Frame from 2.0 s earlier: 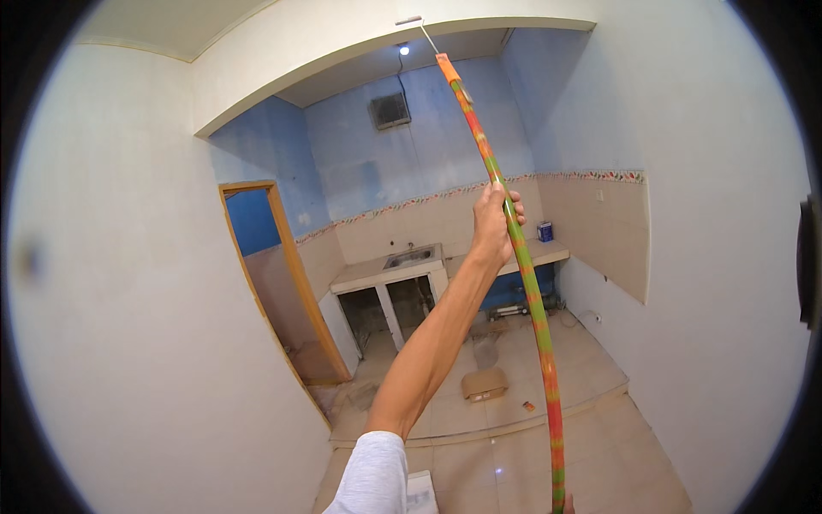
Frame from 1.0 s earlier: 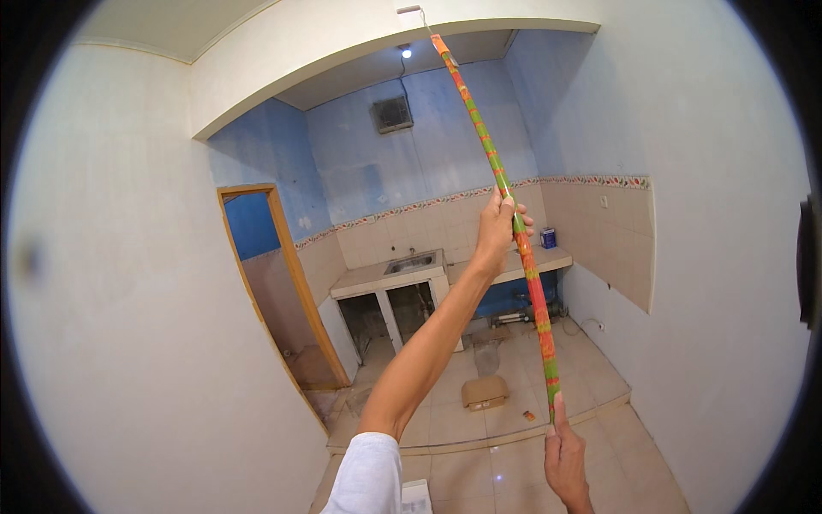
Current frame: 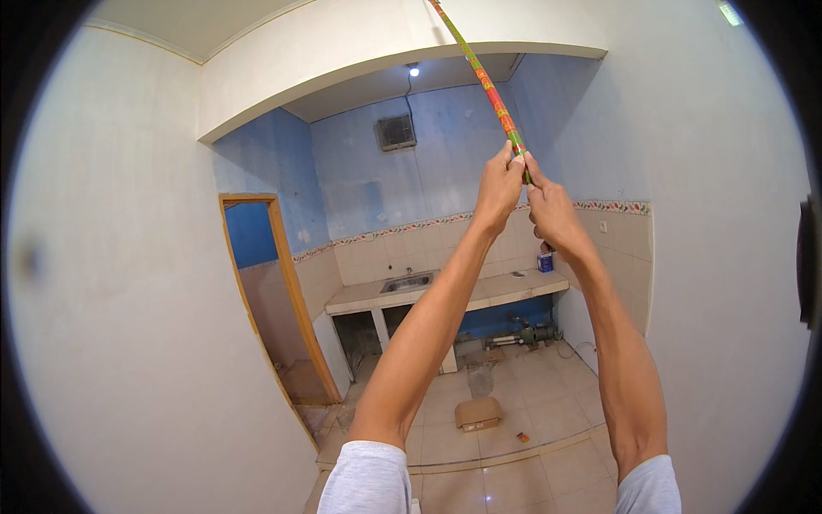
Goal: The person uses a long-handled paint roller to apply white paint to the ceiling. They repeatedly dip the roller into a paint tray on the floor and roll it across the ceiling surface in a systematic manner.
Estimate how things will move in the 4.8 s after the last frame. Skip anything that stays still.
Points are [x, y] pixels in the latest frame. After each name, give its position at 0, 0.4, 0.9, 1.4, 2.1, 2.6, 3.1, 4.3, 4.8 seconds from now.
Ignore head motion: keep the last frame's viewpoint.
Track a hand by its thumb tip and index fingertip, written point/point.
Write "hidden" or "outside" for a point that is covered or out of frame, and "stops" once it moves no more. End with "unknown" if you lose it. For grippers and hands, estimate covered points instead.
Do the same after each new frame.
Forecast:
long-handled paint roller with green and orange pole: [480, 72] [496, 95] [513, 208] [534, 220] [470, 86] [454, 70] [460, 70] [508, 267] [487, 176]
left hand: [521, 158]/[509, 141] [540, 173]/[536, 169] [528, 237]/[525, 229] [556, 270]/[547, 256] [508, 167]/[499, 151] [490, 160]/[479, 147] [500, 174]/[500, 167] [524, 315]/[506, 294] [510, 222]/[497, 208]
right hand: [535, 190]/[530, 162] [560, 252]/[558, 213] [553, 437]/[562, 403] [585, 451]/[594, 420] [521, 242]/[523, 202] [503, 212]/[501, 177] [517, 204]/[513, 168] [535, 477]/[545, 450] [529, 387]/[542, 345]

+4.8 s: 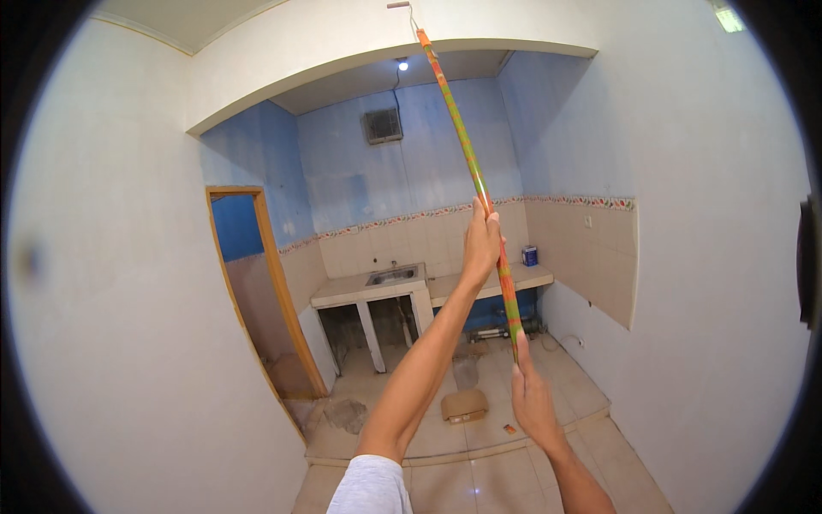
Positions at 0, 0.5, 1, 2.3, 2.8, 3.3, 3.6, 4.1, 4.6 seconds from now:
long-handled paint roller with green and orange pole: [474, 170] [446, 67] [469, 161] [484, 187] [478, 66] [492, 160] [442, 168] [446, 63] [513, 99]
left hand: [495, 215]/[483, 201] [483, 157]/[477, 148] [490, 219]/[485, 204] [488, 288]/[477, 263] [468, 306]/[469, 290] [476, 323]/[476, 305] [448, 354]/[451, 337] [414, 379]/[416, 370] [422, 391]/[426, 383]
right hand: [517, 373]/[528, 332] [497, 199]/[495, 166] [510, 360]/[520, 318] [519, 382]/[527, 346] [542, 201]/[540, 172] [530, 348]/[541, 304] [446, 377]/[466, 330] [479, 199]/[493, 167] [579, 240]/[581, 207]

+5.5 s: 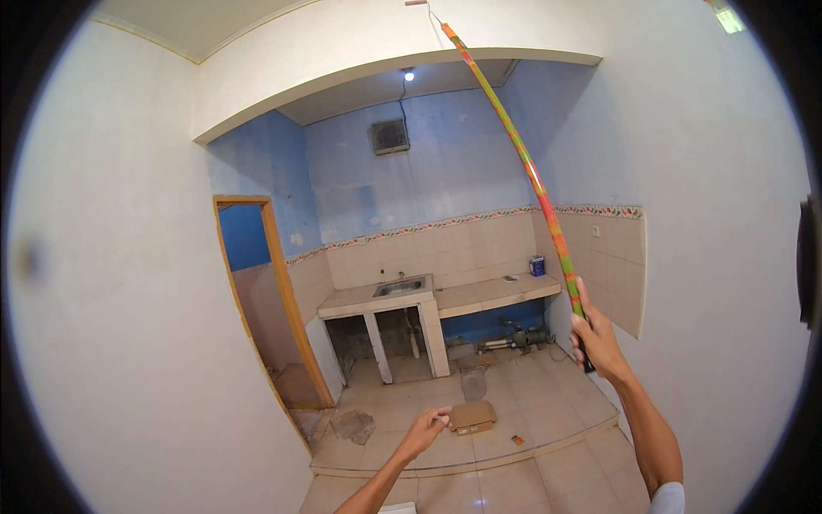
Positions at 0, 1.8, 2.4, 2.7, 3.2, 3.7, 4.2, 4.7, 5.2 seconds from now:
long-handled paint roller with green and orange pole: [527, 161] [498, 280] [481, 274] [494, 291] [512, 419] outside outside outside outside
left hand: [446, 419]/[449, 412] [511, 352]/[508, 338] [495, 329]/[497, 320] [511, 361]/[514, 350] [521, 421]/[525, 430] outside outside outside outside
right hand: [576, 321]/[580, 282] [522, 496]/[536, 470] [509, 476]/[520, 449] [521, 496]/[533, 472] outside outside unknown

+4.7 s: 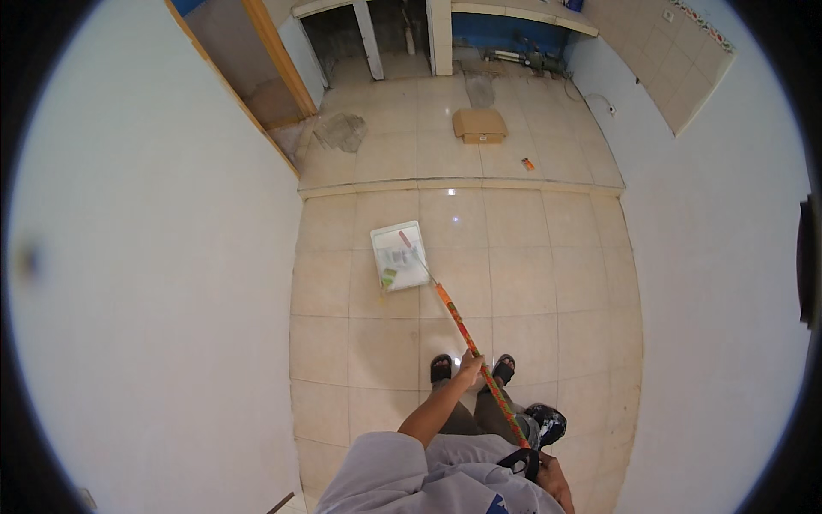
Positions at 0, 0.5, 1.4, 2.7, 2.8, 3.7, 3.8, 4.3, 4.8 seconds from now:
long-handled paint roller with green and orange pole: [471, 347] [466, 339] [447, 343] [446, 350] [447, 351] [450, 358] [451, 356] [445, 349] [443, 349]
white paint tray: [399, 256] [399, 256] [417, 251] [408, 261] stops
left hand: [484, 355]/[480, 353] [478, 354]/[474, 350] [463, 357]/[462, 352] [457, 372]/[459, 367] [456, 375]/[459, 368] [457, 383]/[460, 376] stops
right hand: [536, 460]/[528, 454] [509, 456]/[502, 453] [428, 448]/[429, 447] [444, 459]/[454, 440] [444, 461]/[454, 444] [447, 468]/[457, 450] [449, 462]/[459, 445] stops

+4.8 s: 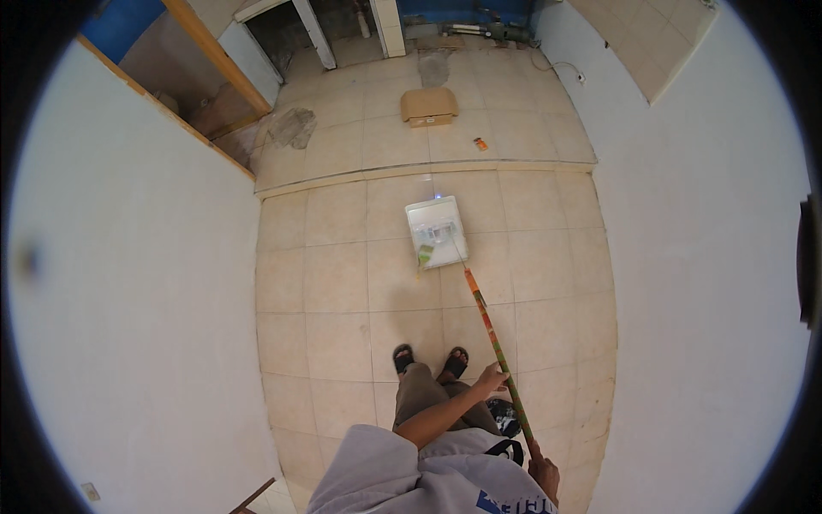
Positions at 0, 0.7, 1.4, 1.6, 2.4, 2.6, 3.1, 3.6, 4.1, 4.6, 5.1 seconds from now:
long-handled paint roller with green and orange pole: [495, 341] [503, 353] [553, 326] [596, 196] hidden hidden hidden hidden hidden hidden hidden
left hand: [509, 373]/[508, 367] [509, 359]/[509, 361] [552, 361]/[565, 363] [648, 281]/[643, 277] unknown
right hand: [532, 467]/[538, 444] [543, 482]/[546, 480] [545, 406]/[550, 402] [536, 406]/[538, 405] [565, 350]/[572, 316] [567, 345]/[594, 307] [624, 321]/[657, 280] unknown

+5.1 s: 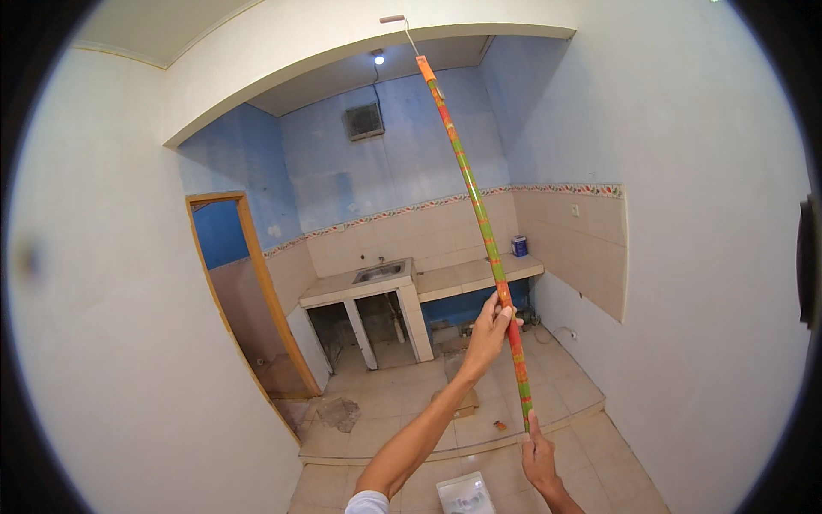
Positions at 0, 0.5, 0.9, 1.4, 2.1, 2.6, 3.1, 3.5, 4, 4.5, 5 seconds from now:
long-handled paint roller with green and orange pole: [487, 231] [500, 232] [478, 164] [422, 55] [454, 195] [467, 252] [488, 240] [484, 192] [468, 107] [466, 55] [498, 165]
left hand: [510, 308]/[501, 293] [529, 326]/[520, 307] [466, 320]/[468, 306] [428, 334]/[434, 319] [470, 294]/[467, 275] [485, 319]/[479, 301] [506, 309]/[499, 289] [506, 296]/[495, 272] [472, 315]/[474, 297] [461, 331]/[466, 316] [500, 325]/[502, 302]
right hand: [527, 439]/[534, 411] [551, 449]/[558, 423] [531, 344]/[536, 309] [477, 188]/[477, 157] [494, 405]/[503, 370] [506, 480]/[516, 457] [522, 478]/[533, 454] [528, 402]/[538, 366] [517, 255]/[520, 220] [540, 184]/[539, 159] [555, 356]/[564, 317]

